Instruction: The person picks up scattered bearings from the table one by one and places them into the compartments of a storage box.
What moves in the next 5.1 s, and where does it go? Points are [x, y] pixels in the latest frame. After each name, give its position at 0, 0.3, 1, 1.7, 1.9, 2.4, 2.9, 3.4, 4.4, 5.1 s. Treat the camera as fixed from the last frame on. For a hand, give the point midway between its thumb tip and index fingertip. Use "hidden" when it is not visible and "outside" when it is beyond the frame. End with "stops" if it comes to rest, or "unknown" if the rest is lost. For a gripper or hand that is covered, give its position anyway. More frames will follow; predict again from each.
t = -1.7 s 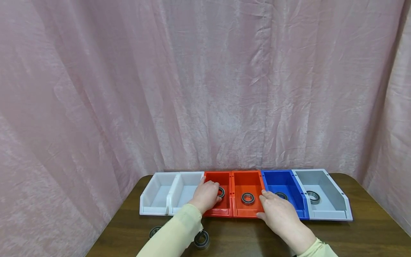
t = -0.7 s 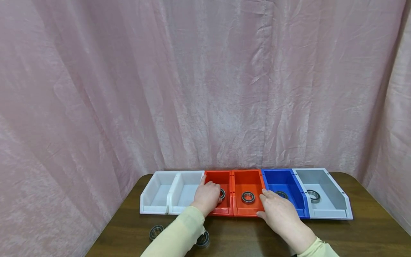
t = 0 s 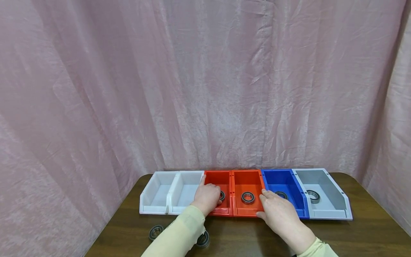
left hand: [216, 199] [216, 201] [216, 199] [219, 192] [219, 191] [221, 197] [219, 206] [215, 220] [208, 234] [206, 240]

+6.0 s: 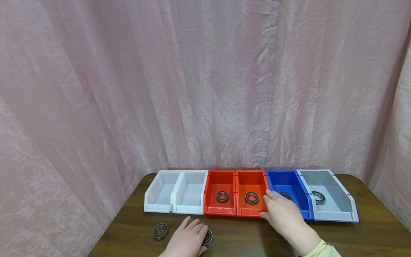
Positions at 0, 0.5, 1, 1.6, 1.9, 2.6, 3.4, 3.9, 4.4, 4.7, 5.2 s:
metal ball bearing: [205, 236] [205, 236] [205, 236] [205, 237] [205, 238] [206, 234] [205, 224] [203, 216] [200, 211] [198, 207] [196, 202]
left hand: [205, 238] [205, 239] [205, 238] [205, 239] [204, 242] [206, 236] [205, 224] [202, 216] [199, 211] [197, 207] [195, 202]

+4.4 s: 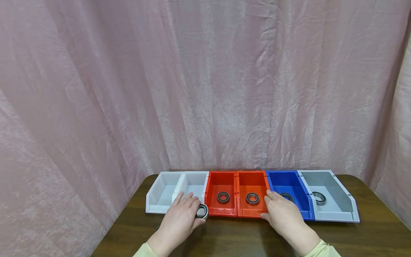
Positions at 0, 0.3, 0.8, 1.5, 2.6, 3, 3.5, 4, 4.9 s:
metal ball bearing: [201, 211] [199, 207] [197, 203] [196, 195] [196, 191] [195, 191] [196, 194] stops
left hand: [200, 212] [198, 208] [196, 203] [195, 197] [195, 194] [194, 194] [195, 197] stops

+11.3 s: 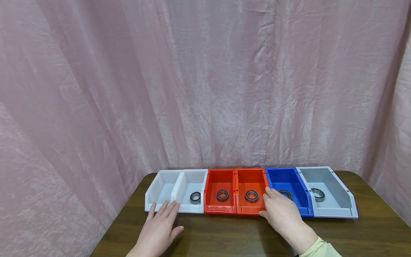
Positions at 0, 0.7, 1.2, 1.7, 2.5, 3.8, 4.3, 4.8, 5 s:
left hand: [179, 215] [173, 223] unknown

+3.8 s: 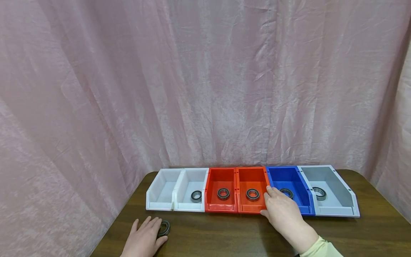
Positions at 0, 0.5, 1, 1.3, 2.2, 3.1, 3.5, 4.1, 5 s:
metal ball bearing: [162, 228] [162, 227] [163, 227] [163, 227] [163, 229] [166, 224] [168, 221] [169, 216] [168, 206]
left hand: [164, 230] [164, 229] [164, 229] [164, 229] [164, 230] [167, 224] [168, 222] [169, 217] [167, 208]

